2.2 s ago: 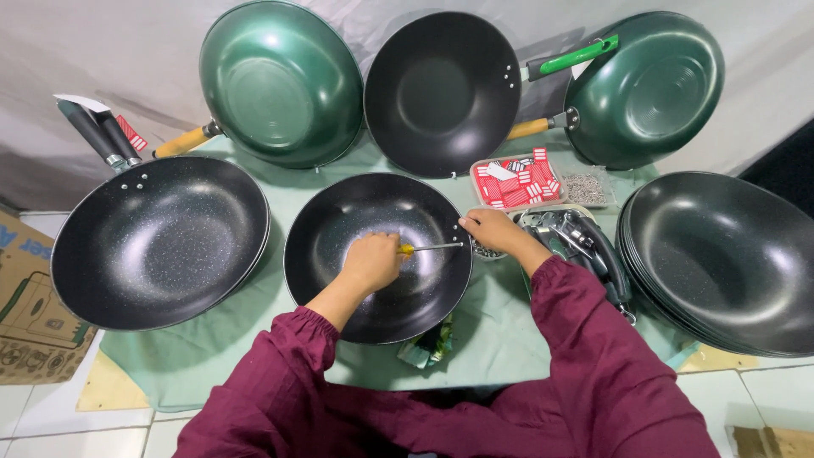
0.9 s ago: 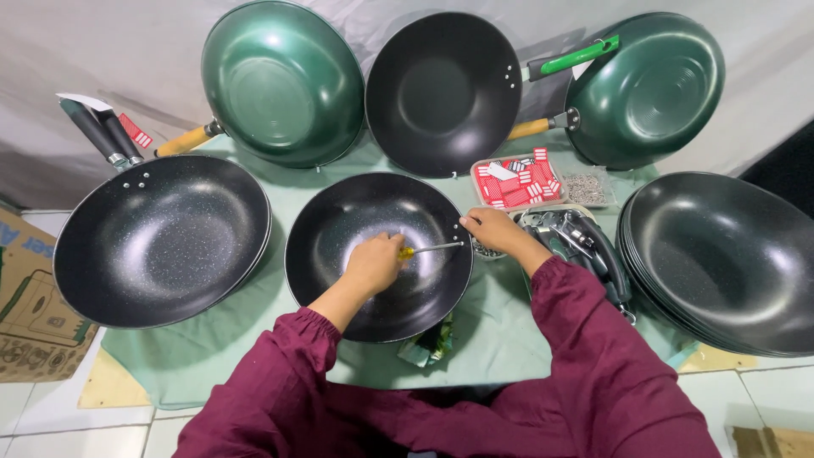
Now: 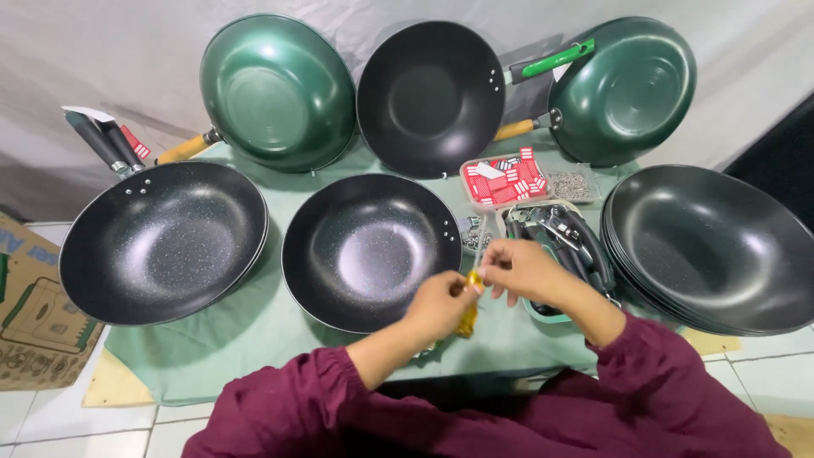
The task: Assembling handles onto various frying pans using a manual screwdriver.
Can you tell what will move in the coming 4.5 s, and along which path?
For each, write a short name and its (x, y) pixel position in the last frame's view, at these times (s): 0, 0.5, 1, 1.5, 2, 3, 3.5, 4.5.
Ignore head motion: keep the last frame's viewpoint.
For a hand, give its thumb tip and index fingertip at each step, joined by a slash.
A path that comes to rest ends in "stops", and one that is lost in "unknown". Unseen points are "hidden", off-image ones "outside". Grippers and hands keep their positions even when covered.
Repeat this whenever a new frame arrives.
yellow-handled screwdriver: (474, 277) (489, 322) (494, 305) (505, 304) stops
black pan handle: hidden hidden hidden hidden hidden hidden (561, 256) (447, 194)
left hand: (478, 291)/(470, 291) (490, 329)/(479, 327) (484, 301)/(477, 309) (492, 315)/(483, 311) (455, 272)/(454, 269) (469, 234)/(467, 221) (457, 239)/(454, 218) (445, 226)/(433, 187)
right hand: (483, 274)/(486, 275) (483, 312)/(483, 312) (484, 300)/(485, 297) (493, 277)/(489, 278) (525, 208)/(520, 204) (540, 225)/(539, 221) (546, 256)/(539, 247) (451, 200)/(455, 170)

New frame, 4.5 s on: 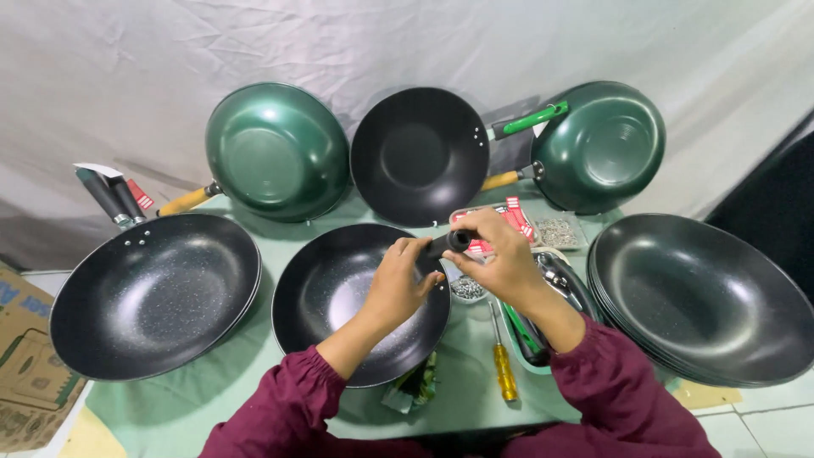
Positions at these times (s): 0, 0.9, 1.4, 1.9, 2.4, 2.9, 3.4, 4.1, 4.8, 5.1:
black pan handle: (441, 247) (441, 267) (430, 245) (437, 255) (443, 262) (454, 268) (454, 267) (424, 259) (413, 248) (429, 252)
left hand: (441, 277)/(429, 241) (458, 276)/(450, 243) (410, 252)/(402, 230) (431, 282)/(426, 264) (442, 293)/(440, 280) (461, 307)/(458, 302) (452, 301)/(458, 295) (421, 280)/(424, 256) (389, 240)/(384, 211) (426, 250)/(408, 215)
right hand: (445, 253)/(448, 226) (429, 290)/(432, 279) (454, 263)/(456, 240) (430, 255)/(439, 231) (428, 253)/(442, 231) (437, 242)/(448, 225) (453, 230)/(454, 218) (418, 268)/(426, 243) (431, 277)/(439, 263) (435, 277)/(449, 258)

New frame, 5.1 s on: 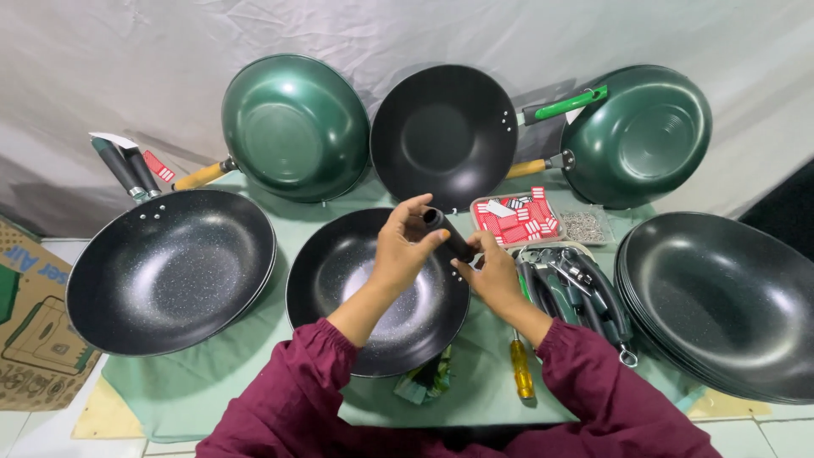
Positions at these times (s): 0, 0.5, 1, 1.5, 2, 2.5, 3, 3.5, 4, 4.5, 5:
black pan handle: (450, 237) (450, 239) (453, 234) (470, 248) (464, 241) (461, 240) (457, 242) (478, 239) (472, 248) (467, 239) (517, 217)
left hand: (448, 235)/(430, 197) (450, 237)/(429, 196) (430, 248)/(429, 229) (466, 287)/(464, 281) (465, 280)/(465, 276) (461, 275)/(458, 257) (457, 269)/(456, 251) (474, 272)/(459, 247) (479, 273)/(474, 246) (465, 276)/(452, 254) (467, 283)/(458, 254)
right hand: (455, 262)/(470, 244) (447, 267)/(461, 246) (461, 237)/(475, 215) (464, 231)/(473, 211) (455, 251)/(463, 219) (448, 254)/(466, 230) (443, 253)/(461, 231) (483, 218)/(498, 201) (484, 224)/(483, 217) (461, 238)/(479, 209) (501, 225)/(514, 200)

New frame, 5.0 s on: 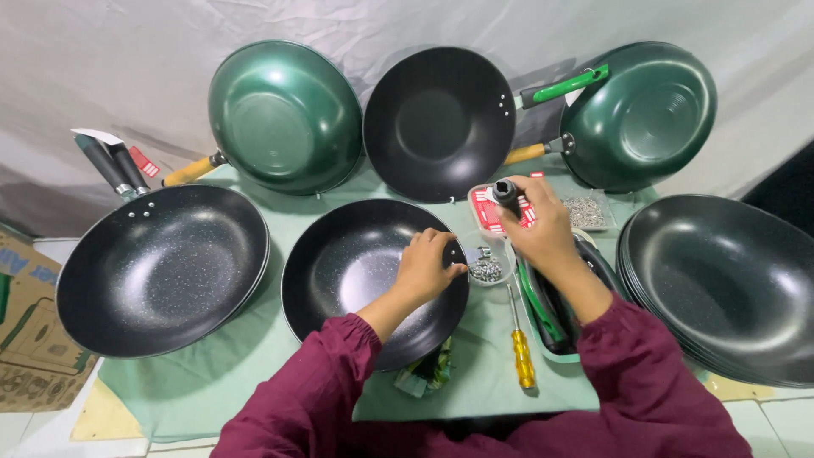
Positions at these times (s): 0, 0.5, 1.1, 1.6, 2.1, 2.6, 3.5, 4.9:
black pan handle: (510, 200) (531, 242) (522, 245) (519, 248) stops
left hand: (461, 268)/(451, 240) (487, 269)/(486, 248) (484, 265)/(482, 249) (485, 267)/(482, 246) (484, 266)/(480, 249) stops
right hand: (494, 209)/(507, 182) (531, 252)/(515, 236) (521, 245)/(509, 239) (505, 241)/(498, 240) (507, 238)/(500, 238) (503, 242)/(497, 240) (505, 252)/(498, 239) (524, 256)/(514, 236)

